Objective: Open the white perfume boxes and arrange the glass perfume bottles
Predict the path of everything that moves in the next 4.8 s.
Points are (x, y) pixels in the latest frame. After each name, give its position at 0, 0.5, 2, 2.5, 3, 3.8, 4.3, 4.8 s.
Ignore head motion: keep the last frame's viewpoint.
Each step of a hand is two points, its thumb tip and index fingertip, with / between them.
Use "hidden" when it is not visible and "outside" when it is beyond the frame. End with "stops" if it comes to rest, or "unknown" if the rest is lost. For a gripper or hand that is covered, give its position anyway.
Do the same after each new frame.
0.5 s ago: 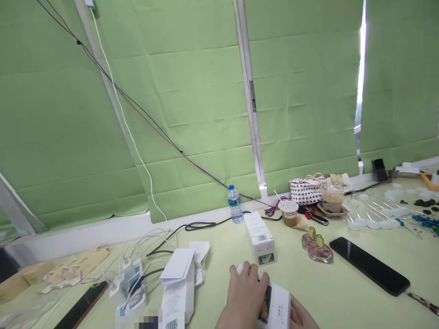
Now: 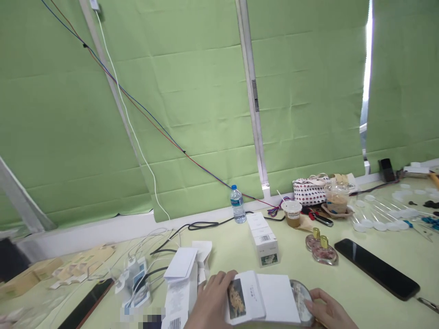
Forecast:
white perfume box with yellow picture: (244, 297) (219, 292) (251, 300) (270, 297) (239, 292) (226, 260) stops
white perfume box with green picture: (268, 253) (268, 253) (268, 253) (268, 253) (268, 253) (265, 251) (269, 291) (269, 301)
pale yellow glass perfume bottle with gold cap: hidden (320, 298) (336, 298) stops
white cardboard box insert: (277, 298) (278, 311) hidden hidden (258, 301) (165, 283) stops
left hand: (227, 328)/(234, 275) (213, 281)/(223, 275) (248, 289)/(250, 285) (272, 302)/(258, 285) (250, 310)/(241, 282) (252, 284)/(247, 257) (278, 315)/(267, 280) (264, 312)/(265, 281)

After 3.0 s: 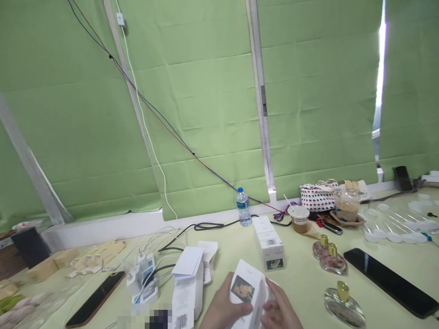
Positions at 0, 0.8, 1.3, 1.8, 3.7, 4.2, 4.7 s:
white perfume box with yellow picture: (246, 292) (233, 260) stops
white perfume box with green picture: (274, 258) (271, 255) (275, 294) (275, 304) (241, 285) (237, 276) (233, 280)
white cardboard box insert: (264, 302) (178, 276) stops
left hand: (255, 311)/(247, 284) (258, 287)/(252, 259) (283, 320)/(273, 284) (270, 315)/(271, 284) (227, 265)/(245, 274) (236, 268)/(241, 272) unknown

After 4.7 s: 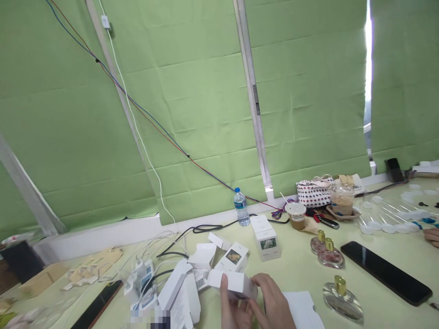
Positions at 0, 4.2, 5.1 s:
white perfume box with green picture: (231, 282) (221, 243) (221, 243)
pale yellow glass perfume bottle with gold cap: (342, 302) (340, 296) (341, 266)
clear glass perfume bottle with silver cap: hidden (369, 290) (367, 279)
right hand: (255, 293)/(252, 283) (377, 291)/(367, 275) (375, 280)/(360, 264)

